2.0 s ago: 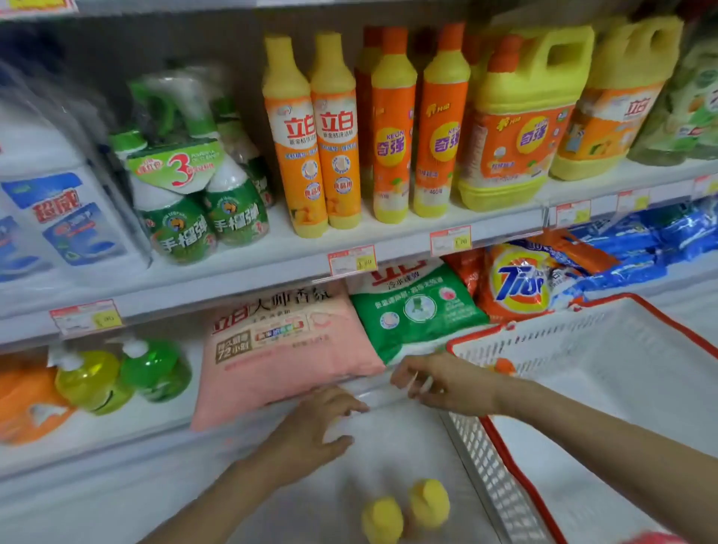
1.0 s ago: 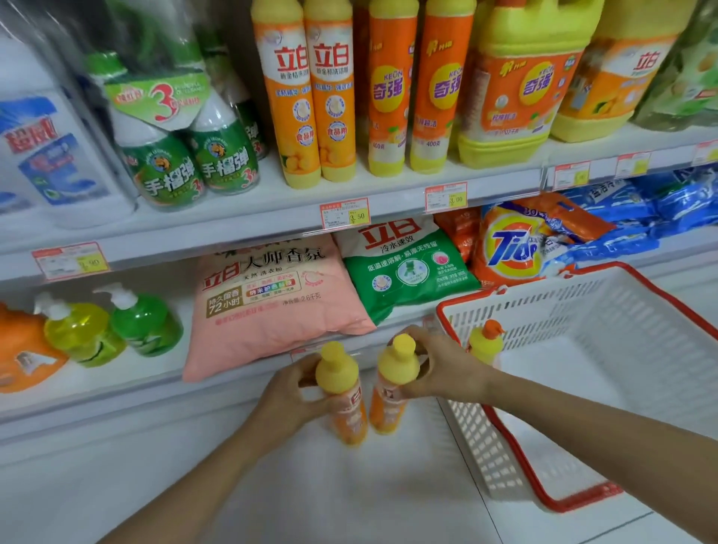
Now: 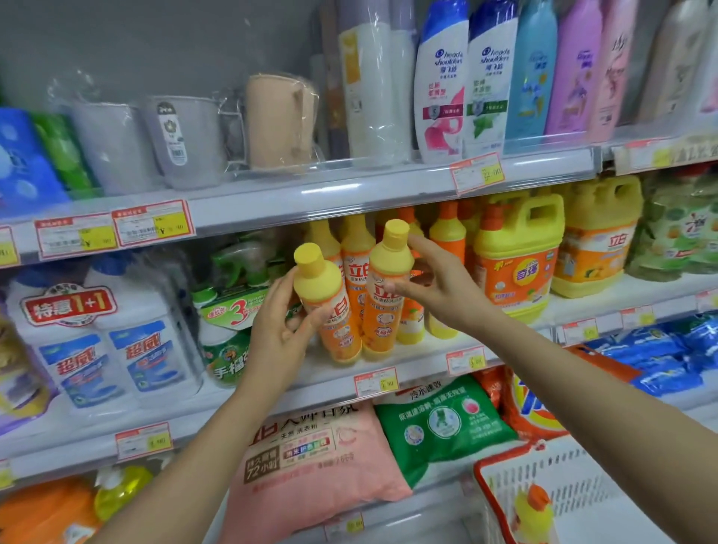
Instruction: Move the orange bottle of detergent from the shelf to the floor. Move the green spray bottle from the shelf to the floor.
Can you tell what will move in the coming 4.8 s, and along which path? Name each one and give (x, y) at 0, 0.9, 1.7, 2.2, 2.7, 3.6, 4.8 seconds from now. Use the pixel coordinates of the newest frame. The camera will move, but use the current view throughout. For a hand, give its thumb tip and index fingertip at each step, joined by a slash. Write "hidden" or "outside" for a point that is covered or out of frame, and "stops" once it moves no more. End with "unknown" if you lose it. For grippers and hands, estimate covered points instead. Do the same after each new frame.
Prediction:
orange detergent bottle with yellow cap: (330, 307) (329, 287) (328, 286) (307, 294) stops
orange detergent bottle with yellow cap: (387, 289) (364, 280) (358, 278) (335, 289) stops
green and white spray bottle twin pack: (236, 320) (236, 320) (236, 320) (236, 320) (248, 321) (279, 335) (303, 375)
left hand: (329, 304)/(309, 262) (328, 272)/(309, 249) (346, 314)/(324, 291) (315, 330)/(300, 307) (232, 360)/(200, 323) (251, 374)/(238, 348) (283, 403)/(271, 367)
right hand: (383, 283)/(386, 245) (356, 293)/(375, 252) (356, 320)/(370, 285) (362, 311)/(381, 279) (238, 316)/(269, 288) (289, 310)/(312, 286) (340, 382)/(329, 364)

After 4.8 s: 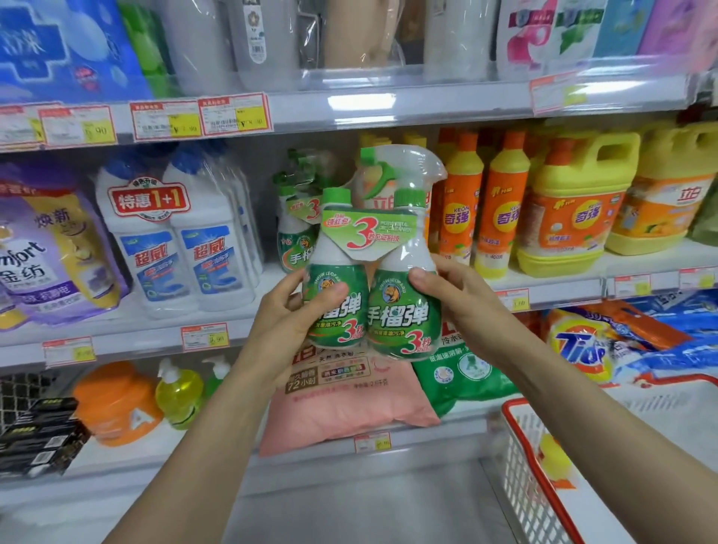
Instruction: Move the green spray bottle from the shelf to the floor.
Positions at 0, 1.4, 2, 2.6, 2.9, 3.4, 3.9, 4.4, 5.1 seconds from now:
green and white spray bottle twin pack: (372, 264) (379, 304) (403, 338) (397, 420) (399, 515) outside outside hidden hidden
left hand: (352, 288)/(334, 268) (385, 335)/(357, 306) (375, 306)/(365, 297) (368, 418)/(363, 398) (377, 522)/(364, 497) outside (293, 327)/(295, 297) (283, 322)/(283, 284) (266, 312)/(270, 278)
right hand: (405, 276)/(391, 266) (396, 247)/(422, 202) (400, 277)/(410, 243) (412, 398)/(395, 373) (421, 502)/(403, 474) outside (347, 311)/(343, 306) (298, 218)/(332, 199) (307, 232)/(327, 213)

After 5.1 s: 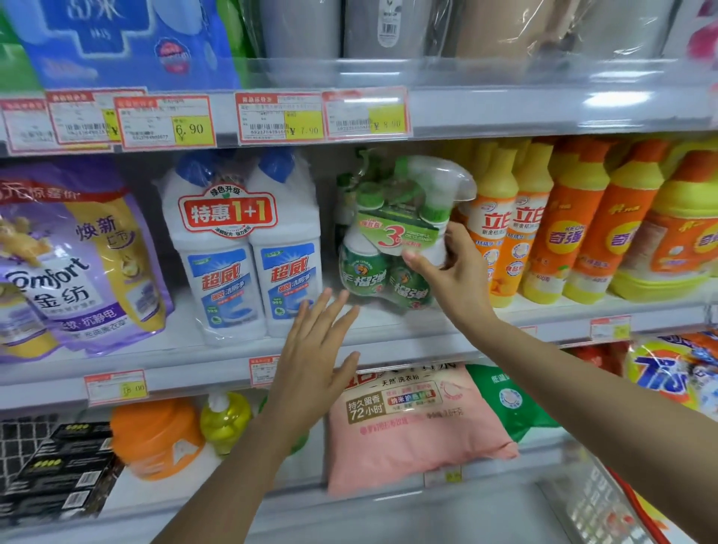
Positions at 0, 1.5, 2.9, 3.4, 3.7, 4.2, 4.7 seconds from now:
green and white spray bottle twin pack: (395, 241) (532, 343) (551, 428) (536, 430) (557, 466) (542, 480) (514, 506)
left hand: (358, 346)/(356, 304) (516, 368)/(471, 337) (545, 428)/(509, 373) (507, 394)/(485, 370) (534, 421)/(514, 391) (456, 395)/(448, 364) (464, 495)/(456, 469)
right hand: (406, 252)/(425, 229) (554, 328)/(547, 309) (541, 352)/(511, 346) (536, 337)/(536, 302) (510, 358)/(510, 337) (539, 410)/(512, 375) (528, 452)/(500, 432)

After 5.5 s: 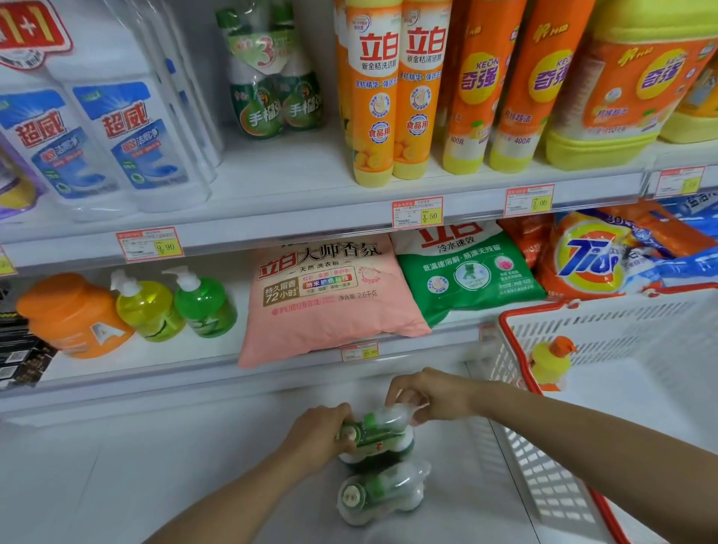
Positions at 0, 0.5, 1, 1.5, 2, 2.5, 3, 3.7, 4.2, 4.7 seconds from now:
green and white spray bottle twin pack: (269, 67) (269, 67) (264, 63) (243, 77) (234, 65) (277, 146) (275, 131) (329, 199) (344, 236) (329, 294)
left hand: (354, 437)/(351, 420) (251, 224)/(254, 204) (239, 230)/(245, 189) (234, 229)/(240, 187) (175, 172)/(161, 132) (210, 154)/(220, 176) (249, 208)/(208, 171) (322, 243)/(270, 191) (409, 268)/(316, 189) (344, 255)/(314, 232)
right hand: (414, 420)/(391, 403) (290, 203)/(283, 188) (269, 78)/(310, 51) (235, 81)/(275, 74) (240, 42)/(281, 74) (307, 177)/(333, 95) (337, 163)/(344, 97) (378, 108)/(441, 56) (345, 127)/(378, 130) (314, 189)/(304, 167)

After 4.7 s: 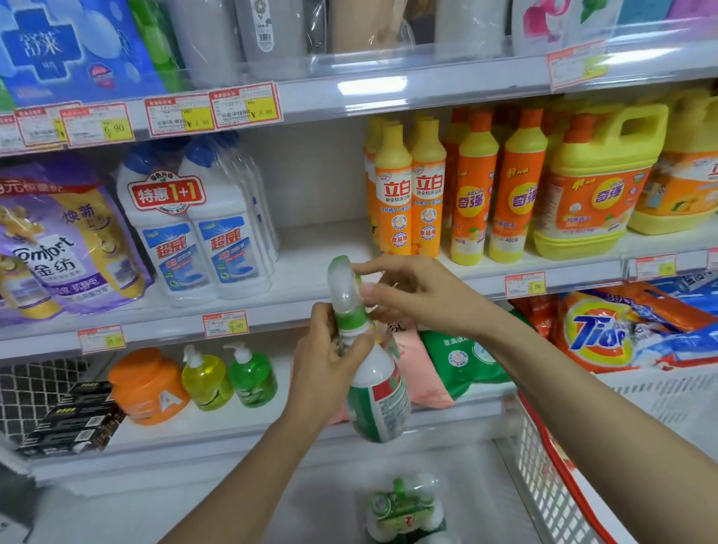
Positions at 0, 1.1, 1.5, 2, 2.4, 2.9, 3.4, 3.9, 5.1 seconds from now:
green and white spray bottle twin pack: (404, 511) (404, 511) (404, 511) (404, 511) (404, 511) (404, 511) (404, 511) hidden (397, 485)
green and white spray bottle twin pack: (368, 359) (373, 364) (371, 367) (382, 413) (377, 407) (355, 304) (319, 214) (326, 202) (307, 189)
left hand: (378, 331)/(355, 314) (392, 354)/(362, 345) (348, 319)/(348, 293) (370, 405)/(361, 384) (369, 391)/(358, 369) (321, 284)/(299, 255) (294, 304)/(278, 260) (295, 319)/(287, 275) (348, 409)/(347, 372)
right hand: (358, 287)/(350, 271) (356, 290)/(378, 291) (392, 323)/(368, 304) (415, 373)/(381, 354) (411, 368)/(390, 331) (372, 322)/(370, 291) (320, 227)/(333, 197) (318, 206)/(338, 186) (408, 470)/(405, 448)

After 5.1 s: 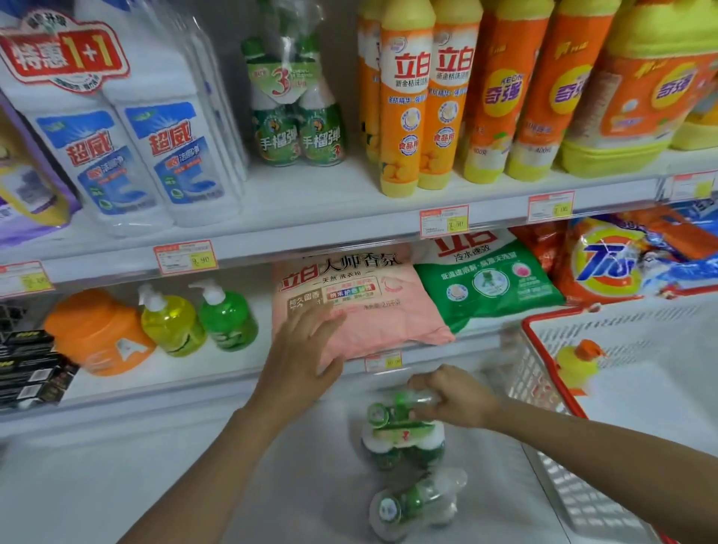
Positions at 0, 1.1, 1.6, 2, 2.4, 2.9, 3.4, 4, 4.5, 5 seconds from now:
green and white spray bottle twin pack: (415, 504) (419, 454) (382, 224) (366, 233) (355, 203) (293, 104) (280, 77) (289, 115) stops
green and white spray bottle twin pack: (404, 430) (324, 305) (282, 92) (292, 135) (293, 130) (269, 48) stops
white and blue toilet cleaner twin pack: (112, 112) (112, 112) (112, 112) (112, 112) (112, 112) (112, 112) (112, 112) (112, 112) (112, 112) (83, 127)
left hand: (345, 353)/(342, 312) (309, 320)/(285, 291) (250, 100)/(222, 62) (268, 132)/(247, 113) (266, 126)/(223, 95) (303, 205)/(248, 131) (282, 144)/(223, 85) (277, 170)/(235, 116) (199, 231)/(163, 182) (97, 201)/(34, 158)
right hand: (409, 410)/(404, 388) (420, 429)/(415, 395) (404, 191)/(396, 158) (380, 197)/(376, 170) (381, 166)/(375, 142) (334, 87)/outside (309, 109)/(321, 38) (307, 132)/(319, 65) (213, 104)/(240, 52) (114, 117)/(132, 72)

